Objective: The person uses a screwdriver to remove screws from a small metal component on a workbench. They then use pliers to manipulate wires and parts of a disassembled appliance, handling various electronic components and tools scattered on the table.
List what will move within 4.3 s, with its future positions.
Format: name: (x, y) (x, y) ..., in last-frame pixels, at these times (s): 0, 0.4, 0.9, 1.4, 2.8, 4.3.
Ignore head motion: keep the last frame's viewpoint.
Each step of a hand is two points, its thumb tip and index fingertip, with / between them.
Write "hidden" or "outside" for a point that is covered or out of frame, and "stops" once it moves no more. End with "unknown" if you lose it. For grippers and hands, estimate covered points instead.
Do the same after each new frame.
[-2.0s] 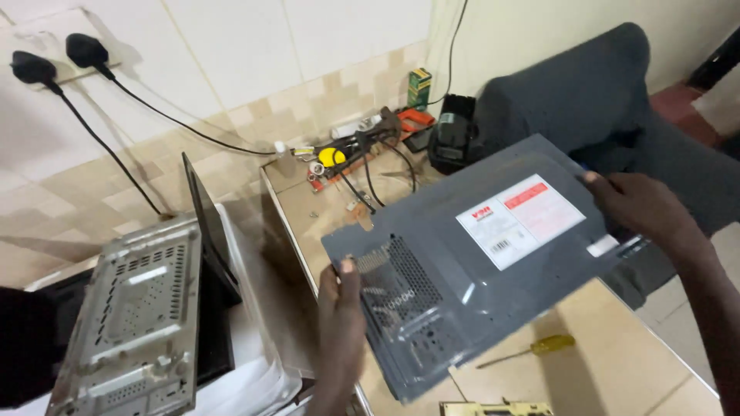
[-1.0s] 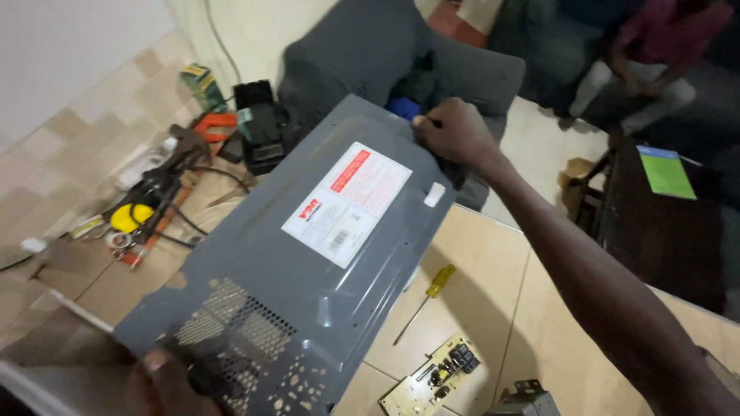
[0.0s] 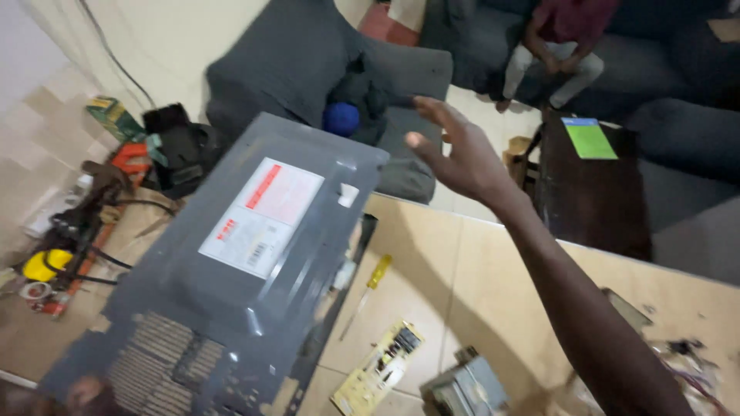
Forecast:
right hand: (408, 140)/(416, 100) (573, 274)/(574, 233) outside (645, 379)/(618, 367) (561, 329)/(530, 301) (503, 409)/(502, 399)

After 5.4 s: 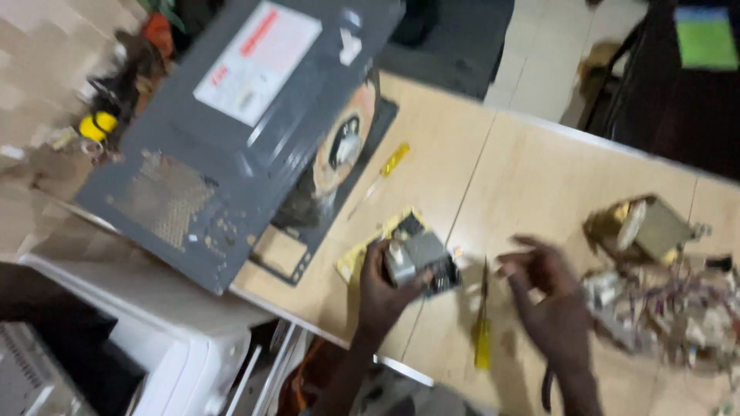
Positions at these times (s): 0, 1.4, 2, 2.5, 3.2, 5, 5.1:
silver magnetron: (419, 261) (470, 265) (466, 270) (457, 264) stops
left hand: (427, 273)/(402, 242) (476, 295)/(458, 244) (470, 300)/(461, 241) (479, 302)/(456, 207) (436, 270)/(404, 182) unknown
right hand: (507, 267)/(515, 240) (489, 337)/(516, 329) (517, 273)/(611, 220) (572, 273)/(641, 243) (524, 289)/(646, 243) (675, 313)/(684, 276) (656, 279)/(651, 250)

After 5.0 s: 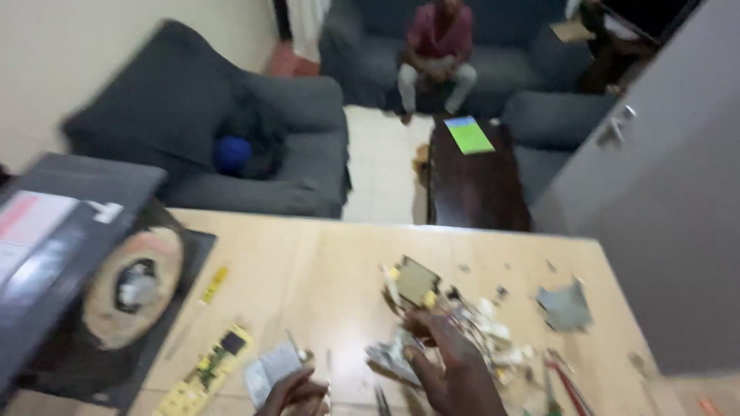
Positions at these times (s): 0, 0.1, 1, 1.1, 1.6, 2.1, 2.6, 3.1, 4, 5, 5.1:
silver magnetron: (273, 372) (273, 372) (273, 372) (273, 372) (273, 372) (273, 372) (273, 372) (273, 372) (282, 365) (259, 250) (273, 250)
right hand: (412, 351)/(413, 319) (362, 331)/(359, 309) (431, 357)/(469, 315) (486, 381)/(529, 344) outside (216, 277)/(206, 245) (291, 256)/(282, 234) (336, 309)/(347, 291) (436, 401)/(430, 391) outside outside

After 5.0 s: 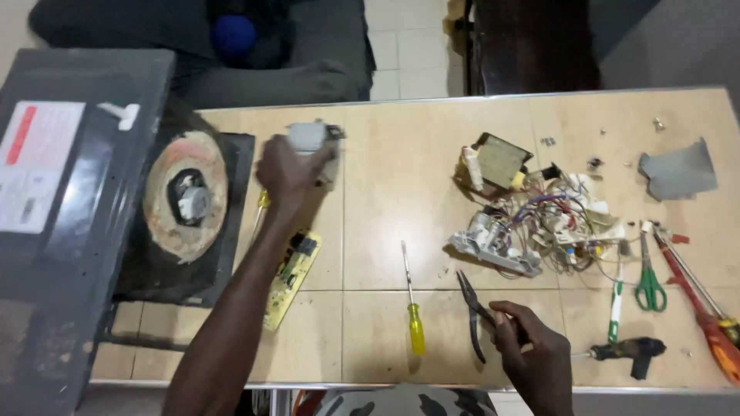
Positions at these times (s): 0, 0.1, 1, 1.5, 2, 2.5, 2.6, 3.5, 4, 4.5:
silver magnetron: (312, 148) (328, 147) (322, 178) (318, 173) (303, 163) (301, 167) stops
left hand: (335, 145)/(293, 149) (347, 144)/(306, 146) (285, 160)/(317, 171) (297, 163)/(318, 167) (273, 153)/(301, 167) (272, 149)/(259, 158) (273, 158)/(233, 128) (405, 197)/(370, 120) (335, 344)/(344, 359) (292, 296)/(263, 276)
right hand: (502, 317)/(493, 311) (495, 316)/(487, 310) (349, 194)/(361, 174) (344, 168)/(350, 171) (308, 153)/(315, 155) (315, 159)/(322, 124) (341, 166)/(362, 110) (536, 210)/(618, 151) (414, 345)/(408, 340) (409, 309)/(403, 303)

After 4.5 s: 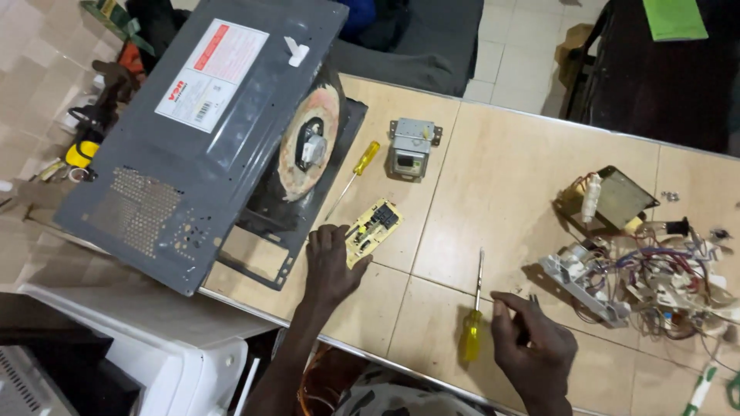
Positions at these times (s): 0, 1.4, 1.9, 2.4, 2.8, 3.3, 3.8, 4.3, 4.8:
dark gray microwave body: (208, 139) (210, 130) (172, 134) stops
silver magnetron: (412, 148) (412, 148) (412, 148) (412, 148) (411, 142) (339, 106) (349, 114) stops
yellow circuit board: (368, 233) (363, 205) (363, 205) (363, 205) (363, 205) (363, 205) (370, 194) (413, 169) (429, 104)
short yellow screwdriver: (353, 177) (353, 177) (353, 177) (353, 177) (360, 173) (321, 194) (316, 202) stops
left hand: (369, 258)/(348, 231) (131, 229)/(144, 251) (111, 234)/(129, 239) (271, 298)/(271, 296) (357, 190)/(349, 188) (322, 214)/(315, 216) (384, 228)/(349, 202) (402, 196)/(403, 150) (406, 118)/(423, 88)
right hand: (501, 304)/(496, 296) outside/(324, 25) outside/(297, 15) (388, 126)/(378, 63) (406, 157)/(407, 113) (336, 131)/(333, 84) (340, 133)/(340, 79) (428, 180)/(417, 143) (435, 125)/(438, 98)

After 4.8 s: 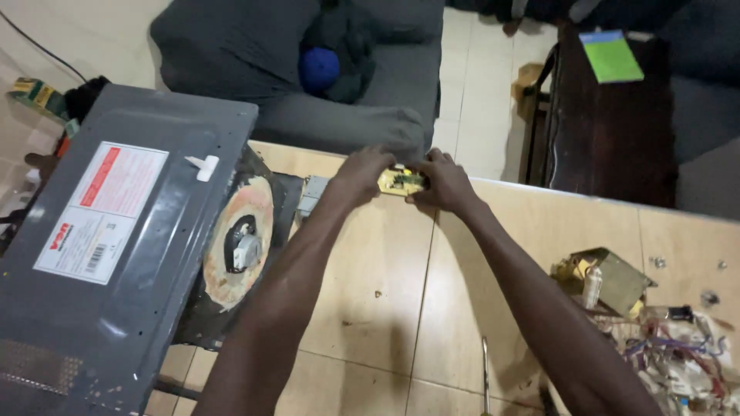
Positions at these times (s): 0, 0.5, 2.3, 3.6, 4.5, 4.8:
long yellow screwdriver: (486, 381) (486, 381) outside hidden outside outside
small gray bent metal plate: hidden outside outside (418, 238) (375, 238) (375, 238)
left hand: (378, 197)/(393, 166) (407, 208)/(412, 176) (625, 343)/(610, 306) (405, 256)/(398, 252) outside/(363, 378) outside
right hand: (409, 204)/(409, 175) (429, 215)/(440, 173) outside (451, 261)/(446, 250) outside/(531, 413) outside

